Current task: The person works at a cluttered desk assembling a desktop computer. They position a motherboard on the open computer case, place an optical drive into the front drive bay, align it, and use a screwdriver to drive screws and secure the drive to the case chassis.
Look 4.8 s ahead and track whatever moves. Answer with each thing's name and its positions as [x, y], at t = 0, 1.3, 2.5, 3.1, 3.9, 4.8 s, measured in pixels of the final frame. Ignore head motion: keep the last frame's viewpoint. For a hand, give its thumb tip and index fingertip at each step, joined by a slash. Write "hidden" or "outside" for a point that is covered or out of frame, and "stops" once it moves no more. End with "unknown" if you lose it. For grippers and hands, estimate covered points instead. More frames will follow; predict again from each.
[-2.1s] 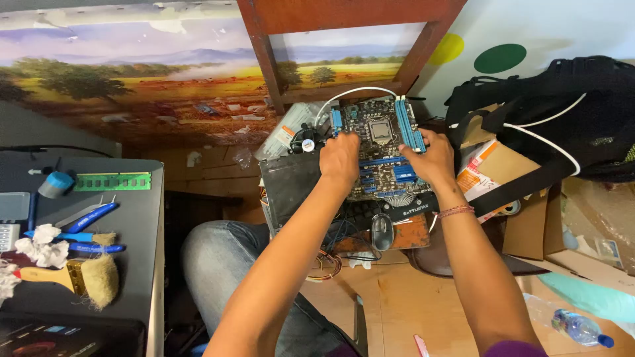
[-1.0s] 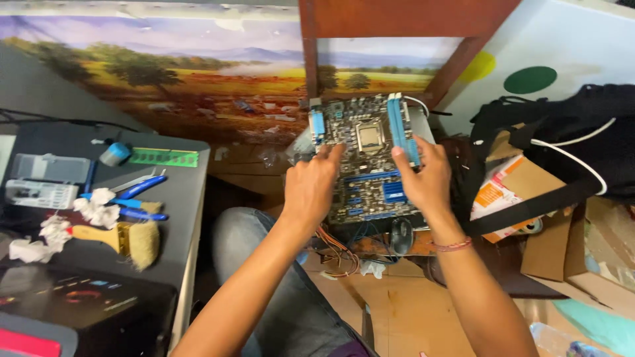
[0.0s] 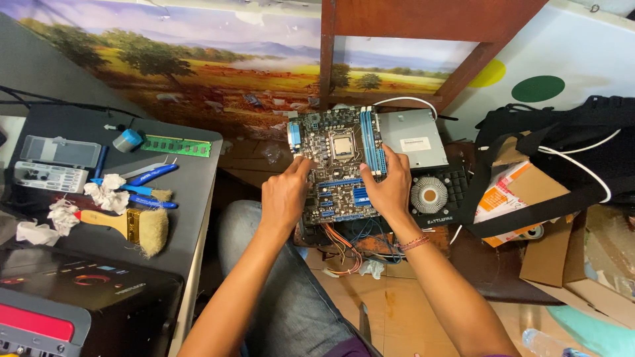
silver optical drive: [413, 139] [413, 139] [413, 135] [432, 143] [453, 161] outside
left hand: [308, 184]/[311, 167] [314, 186]/[305, 157] [382, 188]/[376, 160] [391, 185]/[383, 146] [386, 190]/[379, 154] outside
right hand: [364, 167]/[384, 146] [379, 160]/[405, 139] [389, 164]/[427, 124] [418, 175]/[454, 126] [473, 185]/[464, 145] outside

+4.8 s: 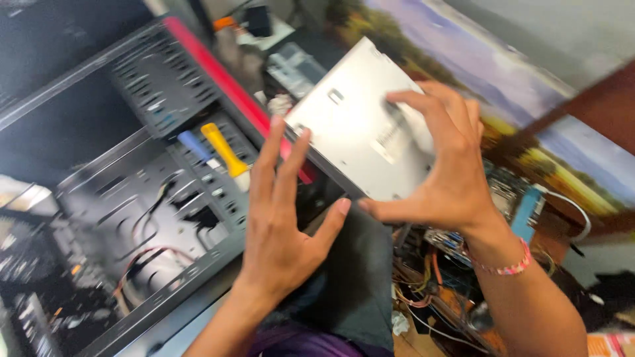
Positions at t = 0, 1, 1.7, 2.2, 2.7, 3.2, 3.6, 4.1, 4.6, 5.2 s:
blue and black motherboard: [496, 208] [496, 208] [496, 208] [496, 208] [496, 208] [496, 208] [496, 208] [496, 208] [481, 202] [482, 204]
silver optical drive: [362, 121] [187, 90] [185, 95] [188, 101] [188, 97] [176, 83] [176, 83] [176, 83] hidden hidden
left hand: [342, 203]/[303, 130] [140, 164]/[136, 128] [149, 187]/[121, 117] [162, 193]/[129, 118] [158, 191]/[131, 119] [175, 186]/[163, 140] [327, 206]/[332, 181] [462, 183]/[451, 167] [458, 185]/[443, 172] [459, 189]/[444, 179]
right hand: [367, 197]/[394, 101] [177, 155]/[165, 67] [145, 186]/[140, 81] [144, 185]/[147, 86] [129, 177]/[150, 89] [166, 172]/[165, 122] [340, 188]/[357, 178] [540, 198]/[547, 196] [519, 218]/[528, 219] [523, 218]/[530, 219]

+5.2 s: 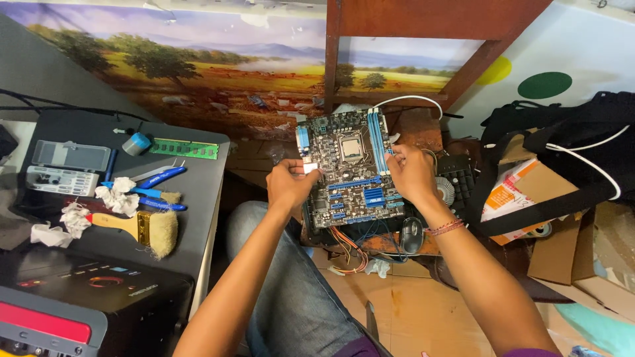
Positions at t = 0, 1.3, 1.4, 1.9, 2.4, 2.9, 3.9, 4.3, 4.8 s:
blue and black motherboard: [349, 167] [449, 158] [447, 156] [434, 154] [431, 150] [428, 149] [423, 145] [408, 161] [408, 161]
left hand: [319, 172]/[303, 167] [428, 168]/[400, 159] [430, 167]/[406, 155] [427, 149]/[390, 154] [430, 144]/[384, 140] [426, 145]/[379, 140] [435, 154]/[413, 120] [417, 194]/[416, 186] [308, 246]/[296, 232]
right hand: [387, 156]/[393, 150] [492, 141]/[495, 138] [488, 137]/[491, 134] [474, 137]/[474, 137] [473, 138]/[470, 140] [465, 140]/[466, 144] [461, 132]/[468, 132] [437, 179]/[447, 185] [323, 210]/[343, 217]

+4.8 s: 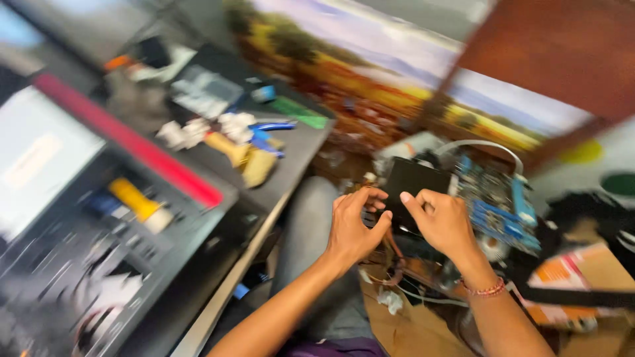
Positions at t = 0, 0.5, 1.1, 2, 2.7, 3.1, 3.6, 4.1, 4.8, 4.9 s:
silver optical drive: [40, 159] [40, 159] [40, 159] [40, 159] [50, 179] [44, 176] [14, 102] [88, 11] [154, 104] [155, 107]
black computer case with red trim: [84, 243] [84, 243] [96, 280] outside stops
left hand: [389, 214]/[383, 199] [214, 339]/[191, 313] outside [11, 303]/outside [33, 248]/outside [4, 245]/outside outside outside outside outside
right hand: [405, 196]/[417, 211] [210, 205]/[224, 198] [138, 226]/[118, 174] [81, 237]/[7, 182] [33, 226]/[32, 204] [0, 201]/[33, 150] outside [25, 40]/outside [113, 96]/[113, 61] [117, 99]/[113, 63]

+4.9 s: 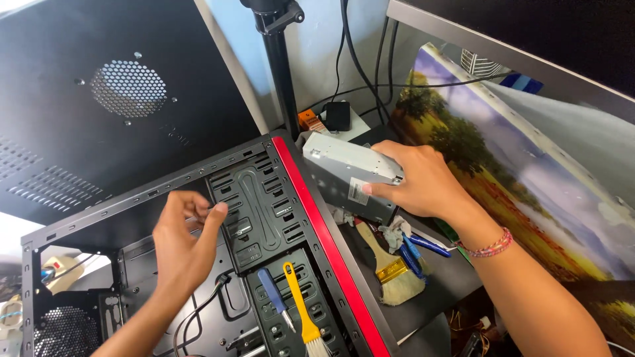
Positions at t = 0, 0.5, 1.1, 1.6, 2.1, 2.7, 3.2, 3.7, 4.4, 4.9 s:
silver optical drive: [352, 178] [351, 182] [354, 180] [354, 180] [347, 178] [348, 179] [356, 175] [388, 165] [293, 206] [266, 214]
left hand: [225, 205]/[208, 206] [220, 218]/[238, 223] [222, 226]/[240, 226] [222, 229]/[241, 233] [224, 229]/[241, 233] [219, 239]/[237, 231] [208, 234]/[215, 216] [304, 192]/[280, 137] [244, 208]/[227, 181] [230, 220]/[196, 182]
right hand: [366, 191]/[372, 156] [364, 193]/[364, 159] [369, 194]/[361, 159] [369, 191]/[354, 162] [360, 189]/[343, 156] [364, 191]/[349, 161] [373, 186]/[366, 153] [389, 194]/[416, 154] [340, 196]/[332, 174] [306, 221]/[313, 185]

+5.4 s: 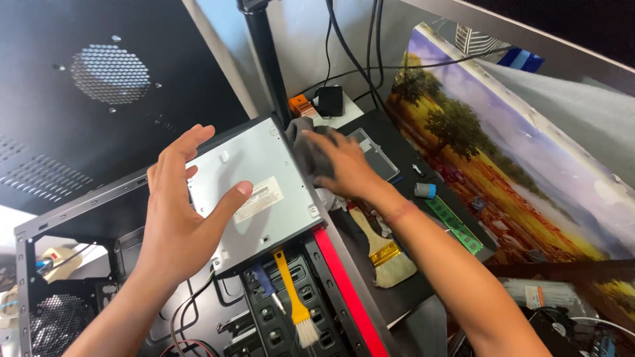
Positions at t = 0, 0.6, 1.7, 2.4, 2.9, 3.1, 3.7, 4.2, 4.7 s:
silver optical drive: [253, 196] [253, 196] [253, 196] [253, 196] [265, 189] [263, 187] [312, 166] [407, 142] [386, 146]
gray cloth: [308, 149] [304, 145] [277, 103] [271, 110] hidden hidden hidden hidden hidden
left hand: [247, 189]/[207, 132] [251, 189]/[225, 138] [253, 198]/[222, 146] [251, 211]/[219, 154] [274, 272]/[244, 140] [274, 266]/[250, 134] [307, 249]/[321, 99] [362, 200]/[464, 128] [339, 191]/[322, 101]
right hand: [315, 183]/[306, 133] [330, 168]/[310, 158] [304, 132]/[281, 117] [300, 151]/[276, 116] [279, 166]/[301, 150] [274, 170]/[299, 148] [313, 155]/[318, 57] [414, 127]/[413, 69] [397, 162]/[404, 117]

